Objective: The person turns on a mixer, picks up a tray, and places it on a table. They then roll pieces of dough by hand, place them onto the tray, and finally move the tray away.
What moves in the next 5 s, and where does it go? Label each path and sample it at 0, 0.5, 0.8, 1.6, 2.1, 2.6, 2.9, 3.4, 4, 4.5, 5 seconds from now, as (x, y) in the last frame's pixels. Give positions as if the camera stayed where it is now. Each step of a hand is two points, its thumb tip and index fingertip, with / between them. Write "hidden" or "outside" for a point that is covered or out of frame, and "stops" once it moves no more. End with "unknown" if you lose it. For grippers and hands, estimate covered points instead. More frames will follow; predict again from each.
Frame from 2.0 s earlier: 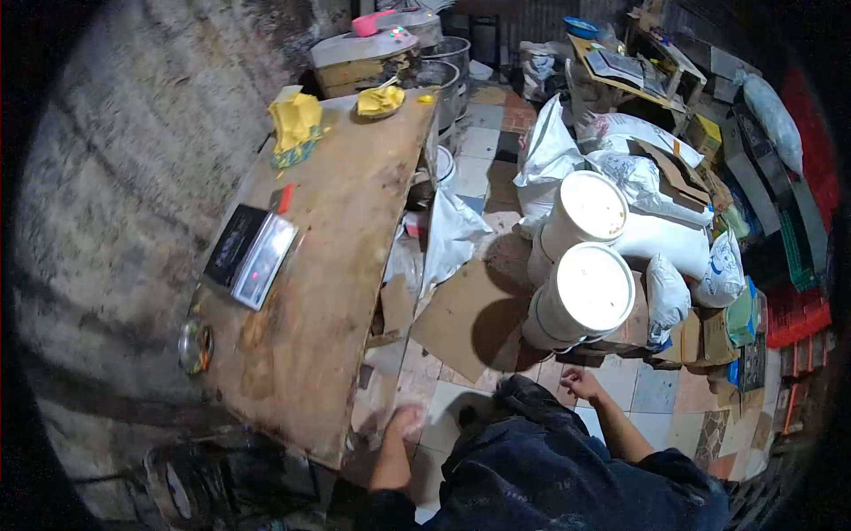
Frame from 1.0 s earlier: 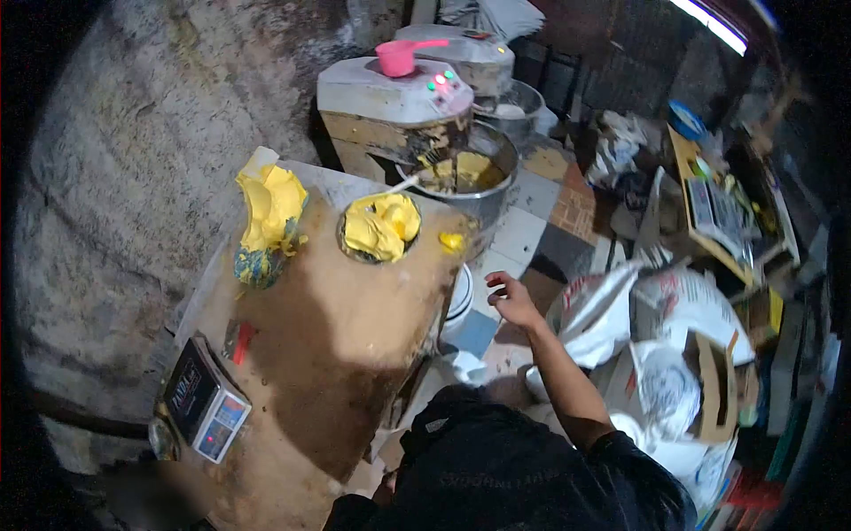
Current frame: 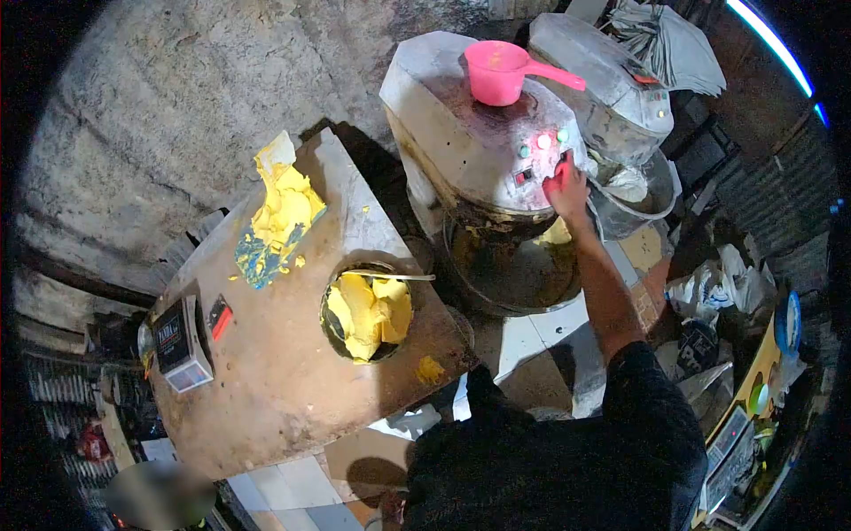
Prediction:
left hand: (390, 489)/(392, 486) (386, 497)/(385, 492) (337, 515)/(332, 512) outside outside unknown
right hand: (551, 182)/(566, 158) (538, 196)/(541, 184) (296, 444)/(299, 437) outside outside outside outside outside outside outside outside

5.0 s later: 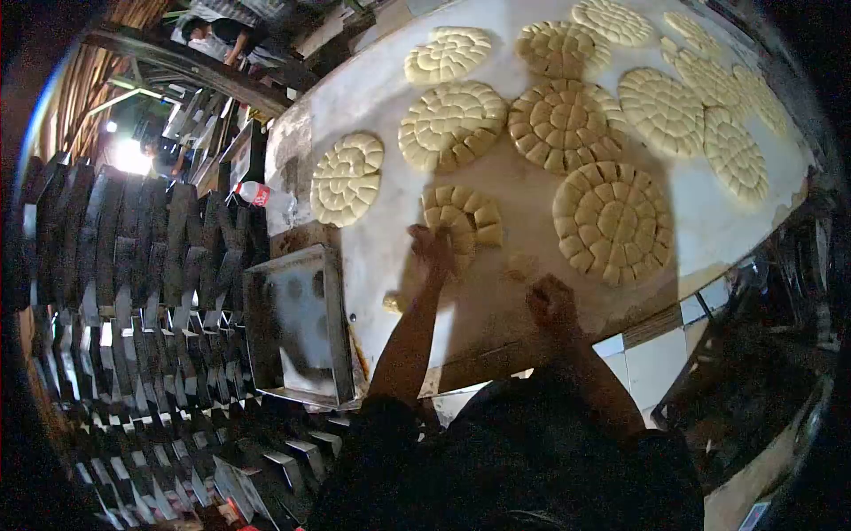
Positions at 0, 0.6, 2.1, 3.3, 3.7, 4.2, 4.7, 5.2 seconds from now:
small dough piece: hidden (394, 372) hidden (329, 381) stops
small dough piece: hidden (428, 351) hidden (333, 356) stops
small dough piece: hidden hidden hidden hidden hidden (451, 267) (400, 374) (398, 369)
small dough piece: hidden hidden hidden hidden hidden hidden (436, 359) (537, 310)
left hand: (443, 225)/(420, 226) (393, 374)/(382, 367) (415, 348)/(411, 342) (328, 383)/(304, 369) (327, 381)/(304, 361) (465, 270)/(450, 262) (416, 379)/(405, 366) (406, 369)/(388, 364)
right hand: (532, 294)/(536, 293) (435, 372)/(434, 362) (489, 318)/(479, 304) (310, 378)/(308, 364) (389, 347)/(391, 338) (510, 304)/(514, 298) (467, 343)/(466, 334) (517, 323)/(526, 306)

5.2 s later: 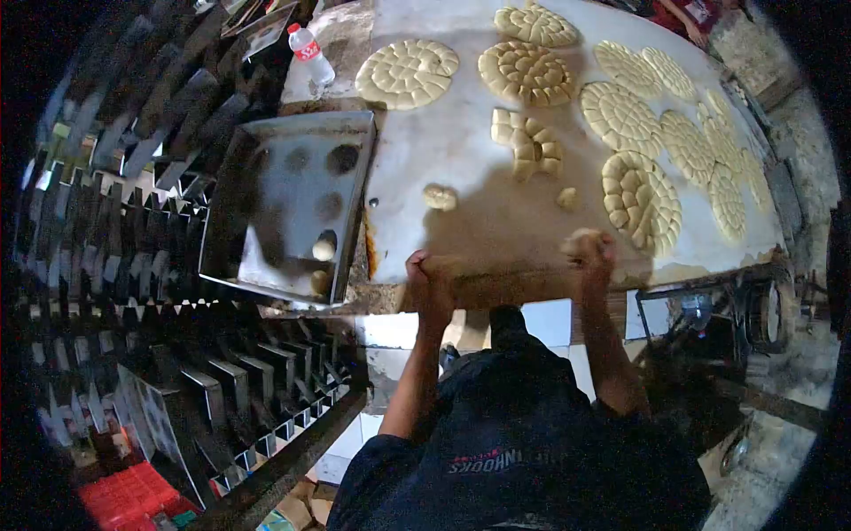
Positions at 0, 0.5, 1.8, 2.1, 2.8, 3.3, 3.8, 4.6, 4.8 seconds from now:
small dough piece: (433, 265) hidden hidden (411, 249) (359, 233) (329, 224) stops
small dough piece: (578, 246) hidden hidden hidden (337, 192) stops
small dough piece: hidden hidden hidden hidden hidden (515, 147) (441, 248) hidden hidden
left hand: (449, 266)/(432, 253) (484, 187)/(450, 174) (456, 208)/(446, 197) (406, 248)/(404, 237) (344, 204)/(319, 191) (531, 152)/(509, 151) (458, 252)/(447, 240) (479, 209)/(466, 200) (473, 235)/(462, 230)
right hand: (584, 240)/(588, 230) (532, 231)/(529, 225) (497, 214)/(500, 197) (527, 240)/(524, 237) (452, 209)/(454, 199) (566, 226)/(569, 218) (502, 237)/(503, 235) (507, 221)/(510, 207) (526, 245)/(523, 230)

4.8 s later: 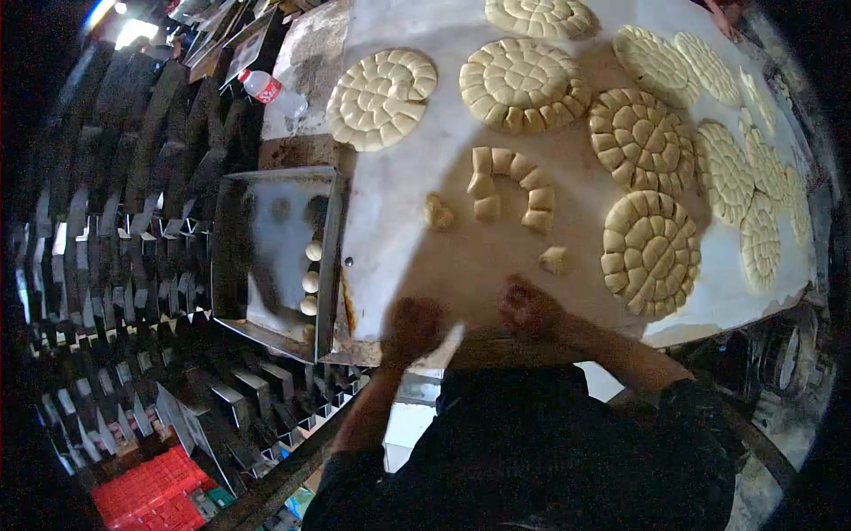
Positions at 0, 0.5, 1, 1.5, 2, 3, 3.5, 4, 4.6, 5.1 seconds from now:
small dough piece: hidden hidden (353, 279) (317, 221) stops
small dough piece: (487, 208) (487, 208) (487, 208) (487, 208) (450, 245) (388, 308) hidden hidden (354, 319) (290, 323)
small dough piece: hidden hidden hidden hidden hidden (543, 295) hidden hidden hidden (311, 307)
left hand: (440, 305)/(433, 295) (419, 285)/(415, 278) (348, 286)/(344, 272) (315, 235)/(286, 209) (508, 182)/(473, 168) (403, 312)/(392, 299) (457, 312)/(449, 299) (433, 302)/(427, 293) (344, 334)/(344, 320) (287, 330)/(276, 312)
right hand: (500, 313)/(497, 297) (496, 272)/(496, 259) (485, 284)/(493, 281) (309, 216)/(304, 204) (517, 296)/(522, 292) (517, 303)/(536, 291) (501, 311)/(499, 296) (503, 307)/(497, 291) (480, 300)/(484, 293) (287, 320)/(279, 310)

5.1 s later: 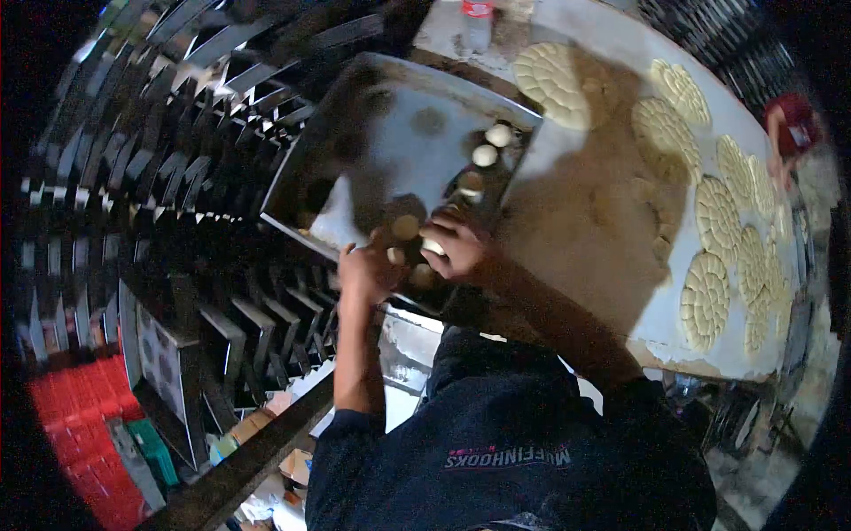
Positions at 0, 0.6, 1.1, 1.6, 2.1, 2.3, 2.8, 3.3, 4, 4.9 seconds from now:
small dough piece: (433, 244) (405, 227) stops
small dough piece: hidden (658, 197) (565, 285) (538, 300) hidden hidden hidden (493, 232) hidden (422, 194)
small dough piece: hidden hidden hidden (631, 311) hidden hidden hidden hidden (445, 171) (445, 171)
left hand: (403, 262)/(386, 235) (657, 216)/(658, 182) (576, 291)/(563, 270) (544, 303)/(537, 291) (599, 276)/(594, 269) (572, 272)/(565, 261) (561, 245)/(558, 240) (494, 243)/(490, 221) (473, 188)/(450, 156) (587, 281)/(572, 265)
right hand: (432, 248)/(429, 231) (649, 313)/(653, 311) (623, 307)/(627, 300) (626, 316)/(637, 308) (602, 289)/(604, 277) (630, 291)/(628, 276) (630, 253)/(633, 246) (607, 283)/(608, 272) (596, 269)/(601, 262) (654, 273)/(673, 256)

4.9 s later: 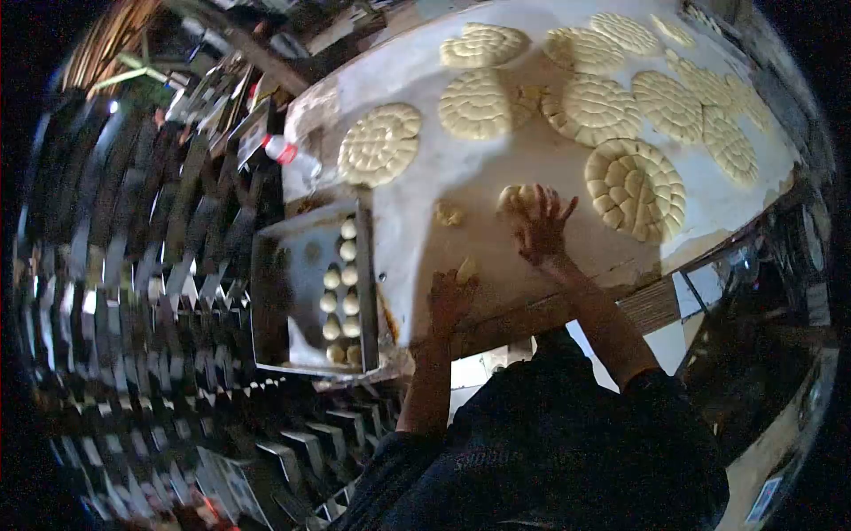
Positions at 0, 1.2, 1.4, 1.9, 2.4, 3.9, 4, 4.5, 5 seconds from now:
small dough piece: (465, 272) hidden hidden hidden (316, 255) (327, 255) stops
small dough piece: (528, 199) hidden hidden hidden hidden (330, 232) stops
small dough piece: hidden (505, 197) (505, 197) (505, 197) (505, 197) (448, 291) (441, 299) hidden hidden
left hand: (473, 279)/(455, 276) (466, 284)/(463, 281) (438, 244)/(434, 240) (450, 260)/(446, 252) (326, 258)/(317, 250) (458, 299)/(444, 275) (449, 304)/(438, 289) (441, 291)/(427, 278) (449, 290)/(444, 280)
right hand: (515, 226)/(518, 197) (500, 262)/(494, 249) (495, 258)/(489, 247) (483, 251)/(484, 238) (443, 251)/(446, 246) (503, 223)/(510, 201) (507, 209)/(517, 194) (536, 264)/(535, 254) (519, 269)/(512, 257)

